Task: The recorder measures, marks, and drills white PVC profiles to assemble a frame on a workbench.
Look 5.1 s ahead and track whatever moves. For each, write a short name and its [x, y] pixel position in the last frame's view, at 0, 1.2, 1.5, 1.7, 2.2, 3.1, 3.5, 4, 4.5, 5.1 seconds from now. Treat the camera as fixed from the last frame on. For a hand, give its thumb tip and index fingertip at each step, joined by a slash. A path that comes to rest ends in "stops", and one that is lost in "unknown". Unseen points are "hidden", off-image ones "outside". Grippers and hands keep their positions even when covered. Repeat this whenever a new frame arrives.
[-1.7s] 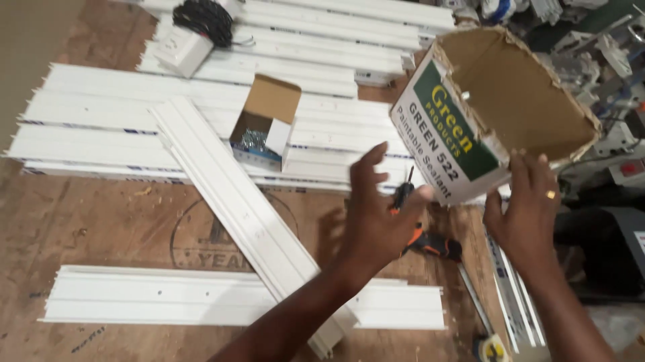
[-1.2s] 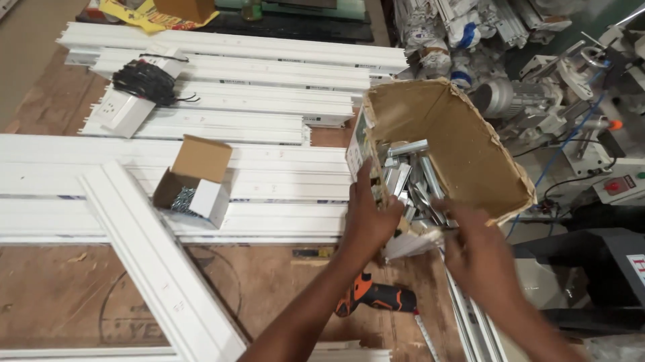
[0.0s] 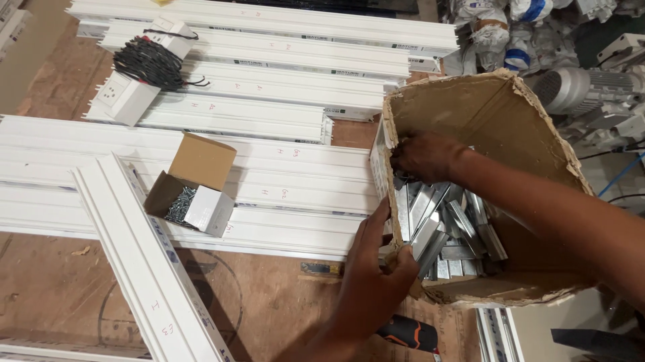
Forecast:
large Green sealant cardboard box: [482, 189] [451, 212] stops
bunch of short metal channel pieces: hidden [442, 260] [289, 315] [286, 303] [280, 304] stops
white PVC profile: [161, 282] [161, 282] [161, 282] [161, 282] [161, 282] [154, 290] [147, 281] [164, 285] stops
left hand: [404, 255]/[390, 198] [273, 271]/[257, 239] [163, 322]/[149, 299] [143, 338]/[134, 316] [170, 333]/[162, 309] [210, 322]/[203, 308] [210, 312]/[203, 298] [214, 313]/[211, 301] stops
right hand: [412, 169]/[401, 166] [463, 279]/[437, 217] [279, 357]/[300, 313] [283, 318]/[290, 266] outside/[445, 353] outside outside outside outside outside

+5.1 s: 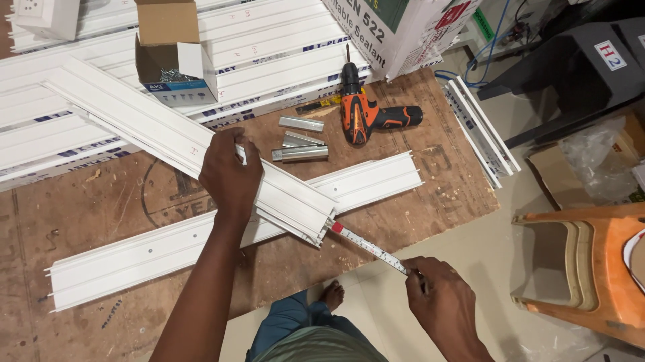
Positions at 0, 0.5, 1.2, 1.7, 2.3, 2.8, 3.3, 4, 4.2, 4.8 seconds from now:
tape measure: [421, 281] [417, 282] [384, 263] [363, 251] [346, 241] [346, 240] [363, 251] [389, 259] [396, 260] [410, 263]
right hand: [414, 277]/[412, 266] [411, 278]/[406, 266] [375, 256]/[371, 248] [353, 245]/[348, 239] [335, 236]/[330, 229] [336, 234]/[331, 228] [352, 246]/[347, 237] [374, 254]/[370, 249] [381, 257]/[377, 251] [397, 261]/[392, 253]

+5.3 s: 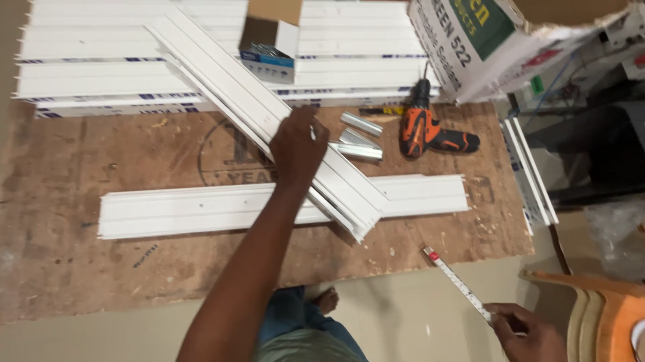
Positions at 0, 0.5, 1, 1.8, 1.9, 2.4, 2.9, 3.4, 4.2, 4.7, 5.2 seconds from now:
tape measure: [504, 328] [456, 307] [427, 279] [408, 297] [410, 297] [433, 303] [435, 301] [437, 295] [410, 260] [394, 242] [383, 231]
white PVC profile: [268, 121] [263, 122] [264, 117] [264, 117] [264, 117] [264, 117] [267, 117] [266, 115] [259, 116] stops
left hand: [315, 123]/[315, 113] [311, 121]/[309, 109] [296, 179]/[287, 163] [369, 234]/[365, 226] [370, 236]/[365, 222] [385, 241]/[379, 230] [365, 137]/[357, 135] [371, 140]/[360, 141] stops
right hand: [492, 317]/[488, 308] [443, 298]/[437, 286] [415, 266]/[411, 264] [382, 300]/[386, 268] [388, 297]/[391, 269] [417, 289]/[420, 275] [420, 295]/[422, 282] [421, 286]/[423, 273] [397, 252]/[399, 239] [381, 237]/[383, 226] [371, 226]/[373, 215]

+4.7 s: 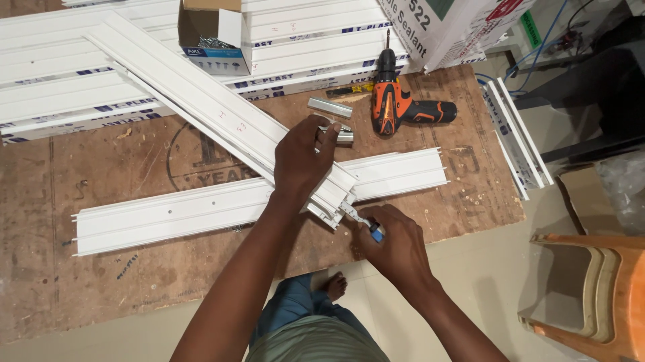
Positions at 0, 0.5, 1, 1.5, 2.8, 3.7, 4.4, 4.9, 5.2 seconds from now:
tape measure: [375, 230] [363, 221] [362, 222] [363, 222] [432, 267] [378, 234] stops
white PVC profile: [224, 117] [223, 117] [223, 118] [223, 118] [235, 130] stops
left hand: [338, 127]/[327, 129] [338, 128]/[326, 129] [338, 128]/[327, 129] [338, 129]/[327, 130] [255, 246]/[254, 243] [263, 244]/[257, 240] [258, 205]/[263, 195] [271, 170]/[272, 152] [275, 169]/[260, 133]
right hand: [361, 226]/[364, 214] [349, 216]/[352, 205] [350, 217]/[351, 203] [350, 217]/[351, 203] [410, 261]/[410, 243] [361, 233]/[360, 215] stops

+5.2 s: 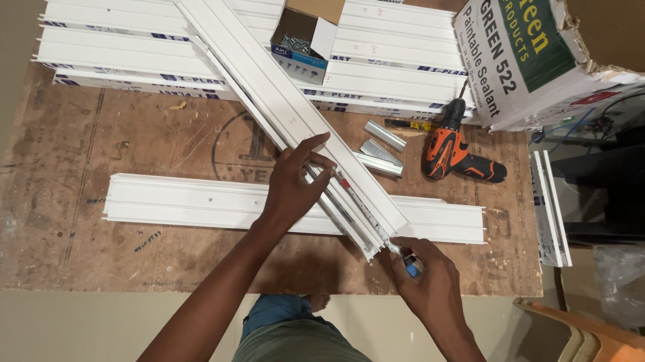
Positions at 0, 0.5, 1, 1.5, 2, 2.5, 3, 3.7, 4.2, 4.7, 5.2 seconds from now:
tape measure: [412, 264] [457, 262] [444, 216] [447, 230] stops
orange and black cordless drill: [451, 153] [451, 153] [451, 153] [453, 153] [459, 147] [423, 166] [395, 154] [383, 137] [376, 136] [375, 130] [373, 128]
left hand: [330, 174]/[328, 136] [330, 176]/[333, 134] [328, 177]/[332, 136] [334, 177]/[336, 137] [336, 177]/[336, 144] [334, 178]/[335, 140] [336, 179]/[338, 142] [323, 119]/[334, 107] [379, 96]/[400, 102] [374, 94]/[400, 102] [367, 93]/[393, 100]
right hand: [397, 258]/[398, 240] [429, 252]/[436, 234] [426, 210]/[440, 191] [453, 177]/[467, 126] [456, 181]/[473, 113] [406, 203]/[422, 152] [387, 193]/[384, 158] [365, 177]/[350, 146] [359, 171]/[372, 131] [357, 170]/[365, 127] [366, 170]/[386, 125]

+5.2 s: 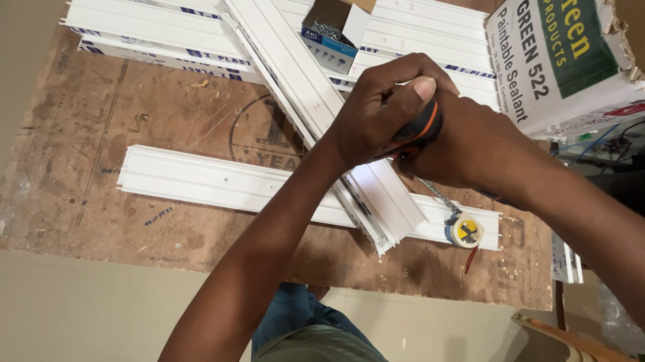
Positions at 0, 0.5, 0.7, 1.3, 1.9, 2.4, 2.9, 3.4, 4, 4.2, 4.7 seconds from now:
orange and black cordless drill: [418, 125] [415, 123] [414, 123] [413, 125] [409, 125] [408, 125] [406, 125] [405, 132] stops
left hand: [428, 88]/[445, 97] [418, 86]/[440, 96] [418, 86]/[439, 99] [410, 90]/[433, 98] [407, 89]/[432, 96] [407, 91]/[431, 97] [406, 91]/[432, 94] [409, 97]/[430, 97] [419, 95]/[438, 98] [418, 92]/[437, 97] [413, 99]/[433, 97]
right hand: [403, 166]/[424, 123] [402, 165]/[421, 128] [401, 166]/[420, 133] [399, 169]/[414, 131] [402, 164]/[415, 129] [400, 161]/[414, 123] [400, 165]/[414, 132] stops

